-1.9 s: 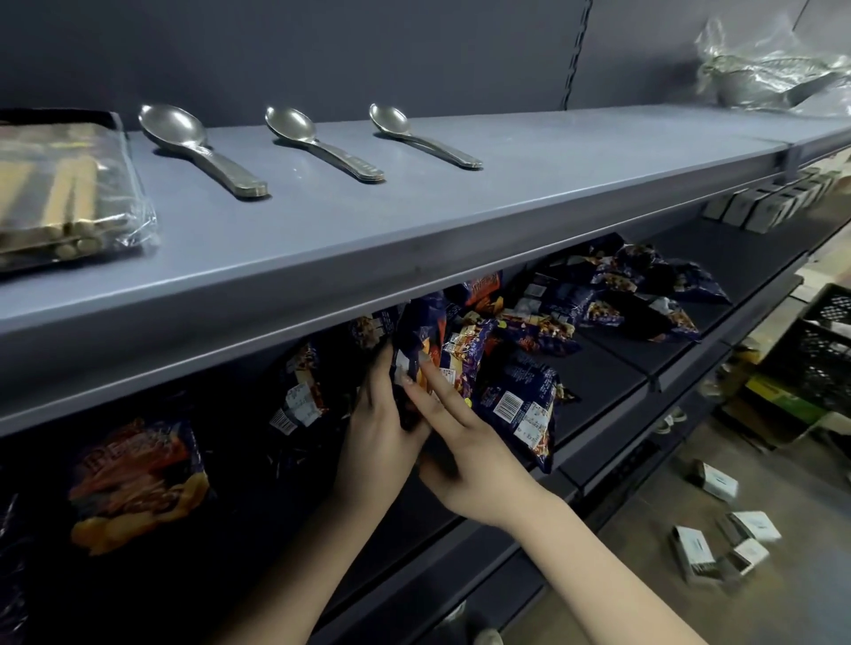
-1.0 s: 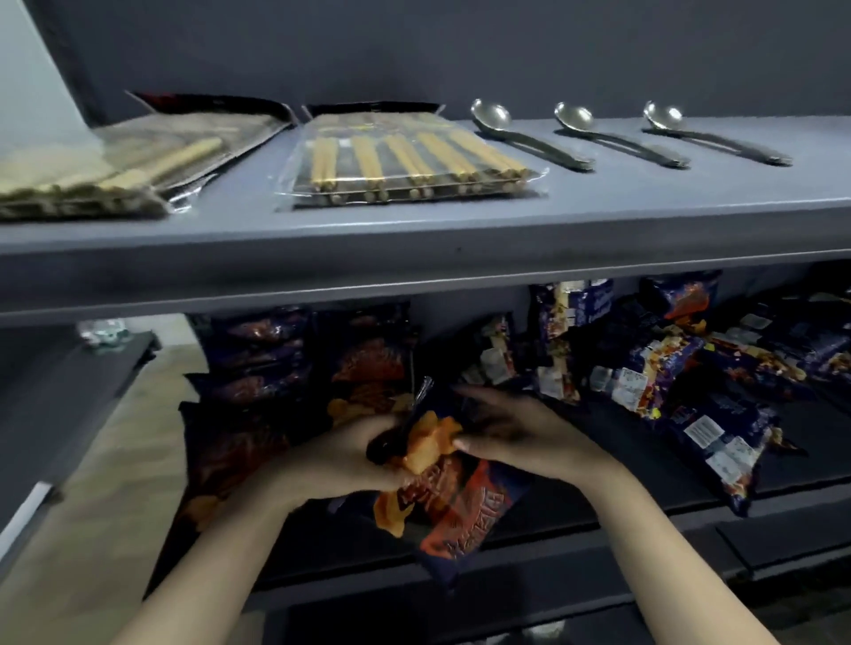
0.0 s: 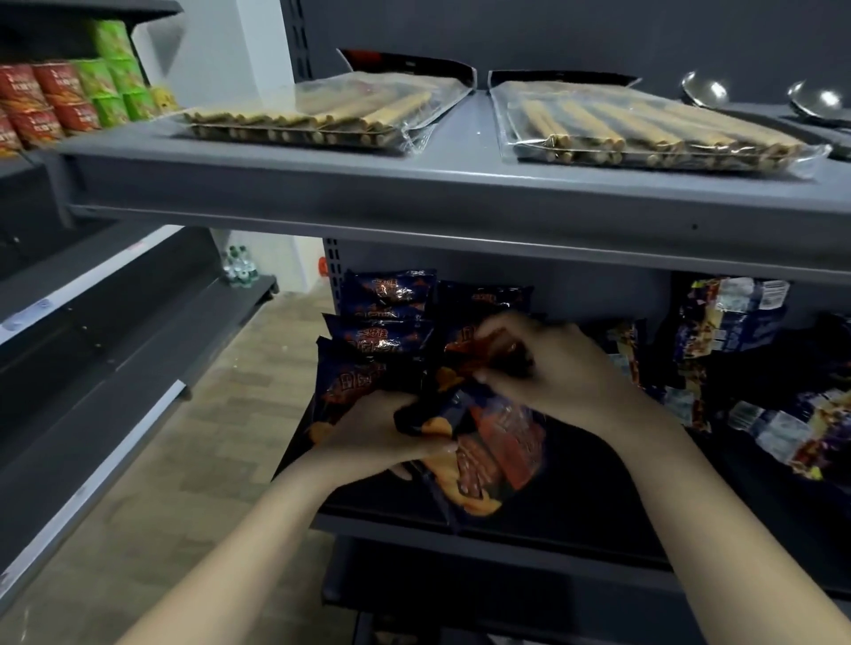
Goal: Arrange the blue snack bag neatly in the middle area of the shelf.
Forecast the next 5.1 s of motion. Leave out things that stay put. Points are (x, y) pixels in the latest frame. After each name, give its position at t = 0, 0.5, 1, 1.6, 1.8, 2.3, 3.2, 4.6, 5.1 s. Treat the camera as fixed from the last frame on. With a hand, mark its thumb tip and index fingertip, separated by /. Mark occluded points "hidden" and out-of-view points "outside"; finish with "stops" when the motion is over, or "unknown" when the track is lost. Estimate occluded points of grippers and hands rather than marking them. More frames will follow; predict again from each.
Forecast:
blue snack bag: (476, 446) (489, 366) (490, 390) (477, 391) (481, 386) (481, 383) (485, 369) stops
blue snack bag: (617, 348) (617, 348) (617, 348) (617, 348) (617, 348) (617, 348) (611, 364) (618, 349) (590, 390)
left hand: (459, 444)/(458, 417) (460, 392)/(456, 378) (494, 485)/(494, 426) (501, 490)/(491, 428) (501, 491)/(491, 427) (499, 494)/(491, 434) (572, 477)/(579, 426) (638, 386)/(632, 336) (572, 377)/(579, 345)
right hand: (471, 375)/(472, 331) (498, 386)/(513, 343) (497, 410)/(519, 376) (499, 417)/(522, 372) (500, 412)/(525, 369) (514, 402)/(534, 366) (628, 405)/(631, 381) (659, 415)/(673, 348) (680, 361)/(654, 328)

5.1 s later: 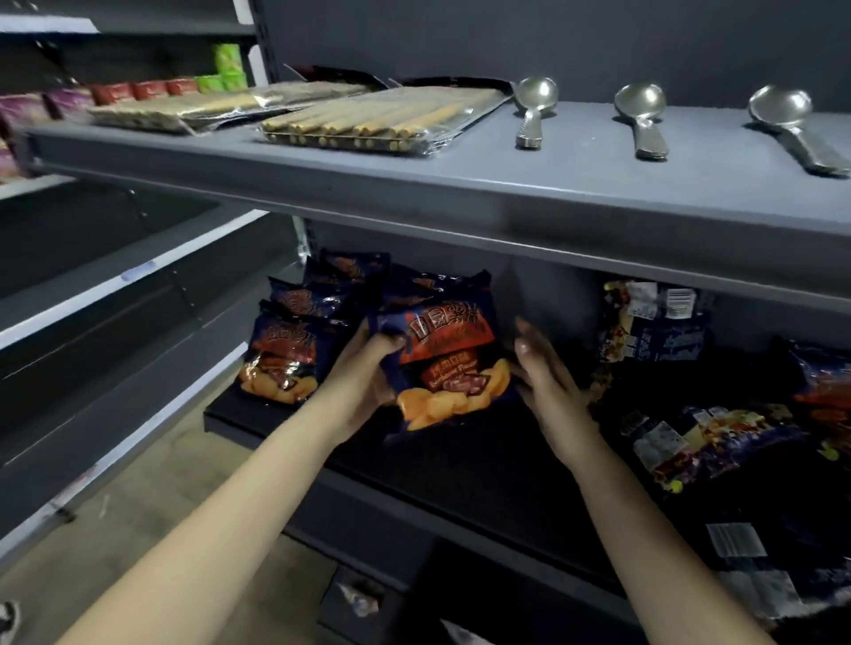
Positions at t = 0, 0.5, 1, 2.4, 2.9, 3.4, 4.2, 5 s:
blue snack bag: (445, 362) (414, 389) (387, 384) (384, 395) (382, 396) (352, 390) stops
left hand: (405, 340)/(414, 313) (363, 368)/(370, 349) (356, 374)/(341, 308) (336, 408)/(350, 357) (335, 407)/(349, 358) (399, 396)/(409, 335) (699, 540)/(734, 502) (727, 604)/(738, 519)
right hand: (505, 339)/(511, 313) (421, 405)/(428, 362) (374, 402)/(406, 358) (335, 414)/(371, 365) (336, 413)/(372, 364) (417, 420)/(453, 374) (731, 517)/(762, 461) (708, 546)/(729, 485)

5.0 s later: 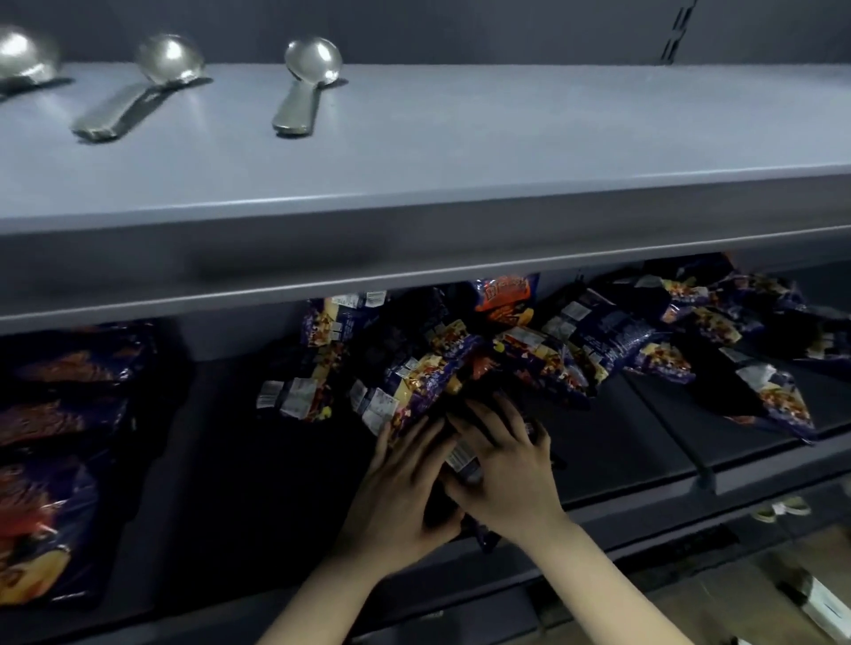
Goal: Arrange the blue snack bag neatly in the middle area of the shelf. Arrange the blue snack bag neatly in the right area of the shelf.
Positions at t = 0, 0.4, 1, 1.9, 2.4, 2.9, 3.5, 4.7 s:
blue snack bag: (465, 465) (488, 423) (282, 398) (180, 435) (133, 532) (203, 515) (170, 349) (193, 361)
left hand: (467, 505)/(459, 431) (449, 494)/(447, 417) (312, 443)/(255, 384) (93, 501)/(3, 446) (166, 524)/(165, 448) (208, 542)/(183, 451) (253, 502)/(250, 450) (253, 503)/(250, 449)
right hand: (444, 466)/(448, 405) (479, 415)/(484, 381) (332, 430)/(335, 353) (235, 453)/(244, 377) (243, 563)/(165, 536) (249, 528)/(250, 463) (199, 371)/(211, 335) (247, 369)/(278, 345)

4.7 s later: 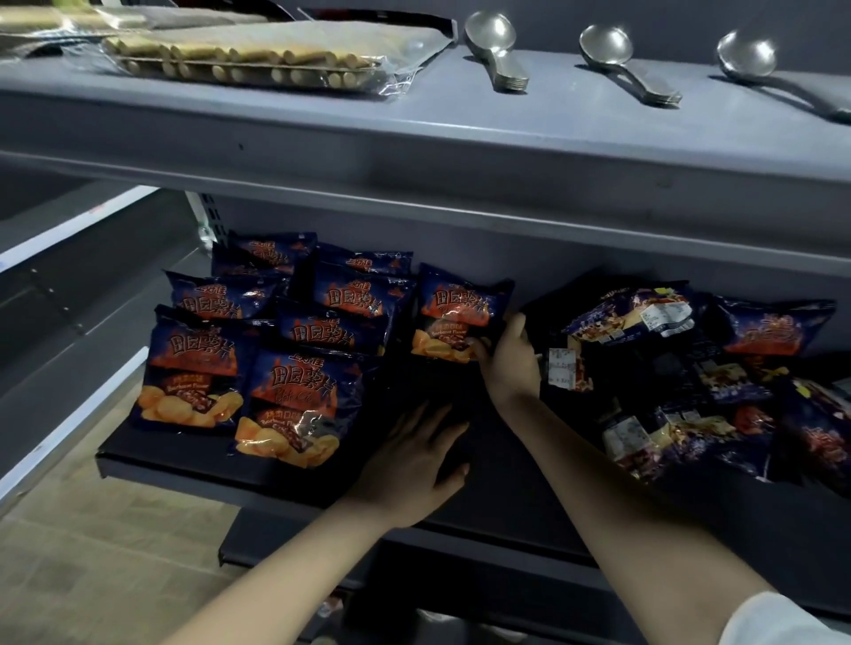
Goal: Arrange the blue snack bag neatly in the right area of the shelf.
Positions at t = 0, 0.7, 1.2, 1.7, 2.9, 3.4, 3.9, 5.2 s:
blue snack bag: (565, 366) (565, 366) (565, 366) (595, 383) (516, 478) (498, 450) (478, 414) (451, 350)
left hand: (468, 459)/(469, 410) (468, 458)/(470, 409) (536, 420)/(534, 361) (534, 403)/(558, 362) (472, 378)/(494, 360) (478, 447)/(452, 367) (455, 418)/(434, 371) (436, 385)/(406, 333)
right hand: (472, 337)/(502, 325) (468, 356)/(459, 315) (563, 326)/(566, 287) (589, 423)/(584, 371) (510, 448)/(505, 402) (493, 418)/(476, 357) (470, 454)/(497, 380) (445, 396)/(438, 348)

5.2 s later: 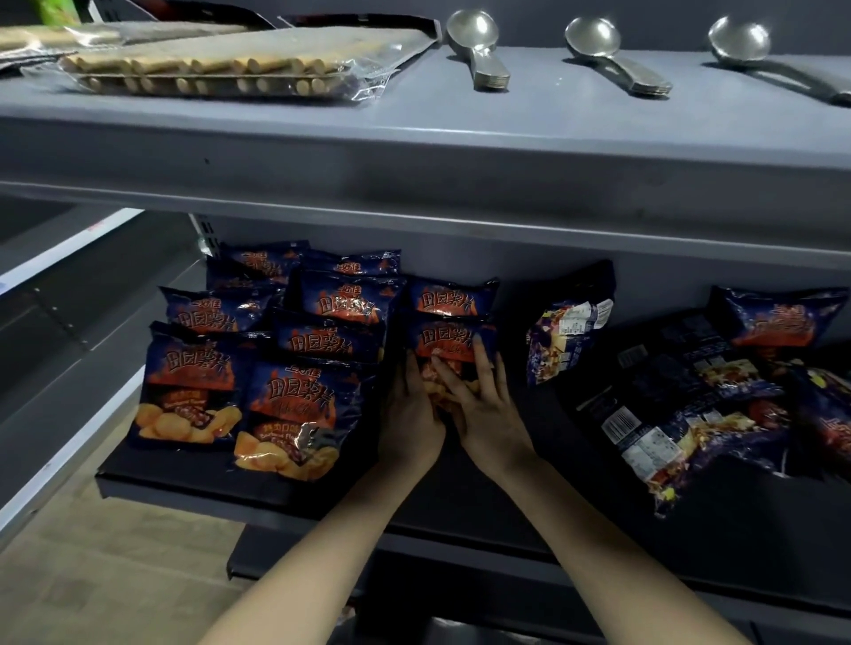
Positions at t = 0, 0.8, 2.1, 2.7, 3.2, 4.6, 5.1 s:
blue snack bag: (449, 356) (450, 356) (462, 343) stops
blue snack bag: (665, 439) (665, 439) (690, 435) (598, 402) (530, 473) (440, 383) (440, 389)
left hand: (437, 391)/(404, 340) (440, 401)/(413, 348) (702, 502)/(674, 398) (572, 398)/(578, 356) (507, 415)/(492, 398) (405, 457)/(444, 385) (418, 452)/(439, 385)
right hand: (447, 402)/(437, 353) (456, 403)/(449, 354) (685, 475)/(701, 416) (666, 428)/(711, 353) (564, 467)/(548, 420) (454, 449)/(453, 387) (460, 446)/(463, 382)

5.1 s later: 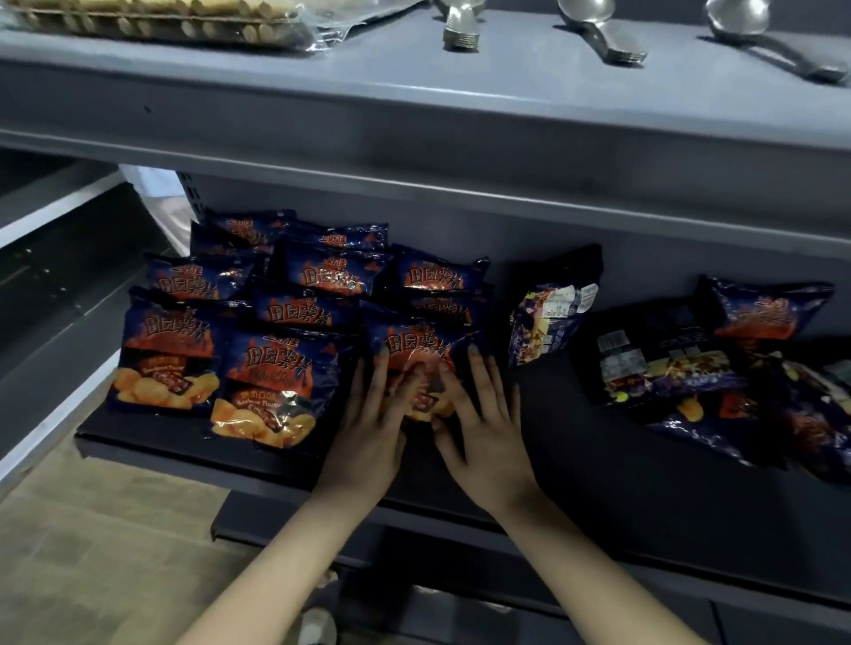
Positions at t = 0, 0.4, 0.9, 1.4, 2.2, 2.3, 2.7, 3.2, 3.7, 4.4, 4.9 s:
blue snack bag: (420, 366) (420, 367) (418, 367) (420, 364) (427, 347) (428, 345) (432, 336) stops
blue snack bag: (553, 310) (557, 308) (553, 329) (579, 336) (329, 374) (366, 389) (350, 446) (361, 409) (413, 414) (404, 400) (403, 400)
left hand: (396, 426)/(417, 362) (415, 427)/(411, 360) (414, 426)/(409, 361) (412, 427)/(411, 363) (303, 431)/(276, 394) (330, 442)/(312, 406) (232, 416)/(256, 331) (337, 404)/(327, 367) (388, 433)/(339, 345) (376, 456)/(375, 388) (377, 461)/(374, 385)
right hand: (436, 422)/(442, 359) (528, 341)/(529, 276) (566, 342)/(548, 297) (620, 343)/(604, 314) (441, 422)/(396, 348) (374, 462)/(377, 373) (374, 486)/(358, 413) (413, 428)/(435, 353) (401, 446)/(454, 396) (410, 437)/(466, 386) (414, 430)/(486, 376)

